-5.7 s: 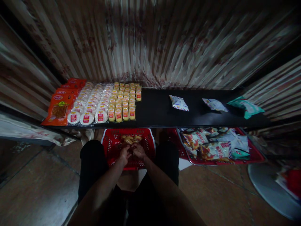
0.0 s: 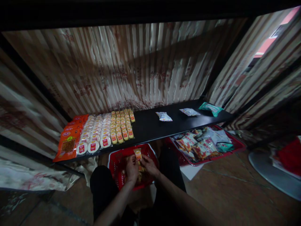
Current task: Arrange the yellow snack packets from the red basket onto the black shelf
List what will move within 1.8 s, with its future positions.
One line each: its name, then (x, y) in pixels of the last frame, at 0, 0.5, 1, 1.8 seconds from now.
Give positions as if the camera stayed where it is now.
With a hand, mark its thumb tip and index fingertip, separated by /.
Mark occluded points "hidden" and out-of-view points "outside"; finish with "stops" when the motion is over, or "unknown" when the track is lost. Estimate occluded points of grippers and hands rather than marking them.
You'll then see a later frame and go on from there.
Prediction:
small yellow snack packet: (138, 154) (140, 144) (141, 138) (139, 129)
left hand: (136, 160)/(136, 156) (138, 150)/(139, 146) (139, 143)/(140, 140) (141, 137)/(140, 132)
right hand: (140, 159)/(138, 158) (142, 149)/(140, 146) (143, 143)/(141, 140) (141, 133)/(139, 131)

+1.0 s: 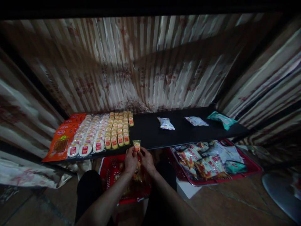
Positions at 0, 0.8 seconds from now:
small yellow snack packet: (137, 146) (136, 136)
left hand: (134, 152)/(136, 148) (137, 146)/(137, 139)
right hand: (139, 152)/(137, 148) (138, 141)/(137, 138)

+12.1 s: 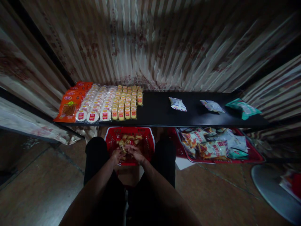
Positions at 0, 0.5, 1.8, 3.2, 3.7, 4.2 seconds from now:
small yellow snack packet: (123, 148) (125, 147) (135, 143) (145, 120) (145, 112) (144, 109)
left hand: (123, 151)/(123, 147) (126, 148)/(124, 147) (133, 146)/(133, 143) (142, 128)/(143, 123) (145, 119)/(146, 116) (146, 115)/(145, 112)
right hand: (127, 150)/(125, 147) (127, 149)/(127, 147) (134, 144)/(134, 142) (145, 125)/(146, 121) (146, 118)/(146, 113) (146, 115)/(145, 111)

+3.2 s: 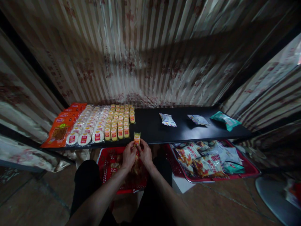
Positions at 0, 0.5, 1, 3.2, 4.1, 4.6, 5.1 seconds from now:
small yellow snack packet: (137, 139) (137, 131) (136, 128) (133, 121) stops
left hand: (134, 148)/(135, 141) (137, 137)/(138, 134) (138, 133)/(137, 130) (137, 125)/(136, 120) (135, 127)/(136, 122) stops
right hand: (138, 144)/(138, 139) (138, 136)/(138, 131) (138, 133)/(137, 128) (137, 117)/(132, 116) (139, 114)/(134, 113) (140, 110)/(136, 109) (138, 109)/(133, 109)

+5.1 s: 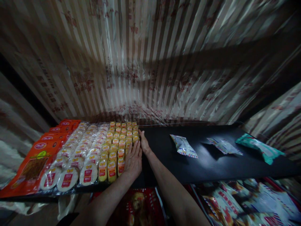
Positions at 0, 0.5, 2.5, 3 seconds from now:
small yellow snack packet: hidden hidden (121, 220) (124, 215)
left hand: (142, 158)/(142, 148) (147, 172)/(148, 160) outside/(123, 213) (120, 225)/(122, 212)
right hand: (143, 130)/(137, 128) (147, 145)/(143, 143) (120, 221)/(122, 217) unknown

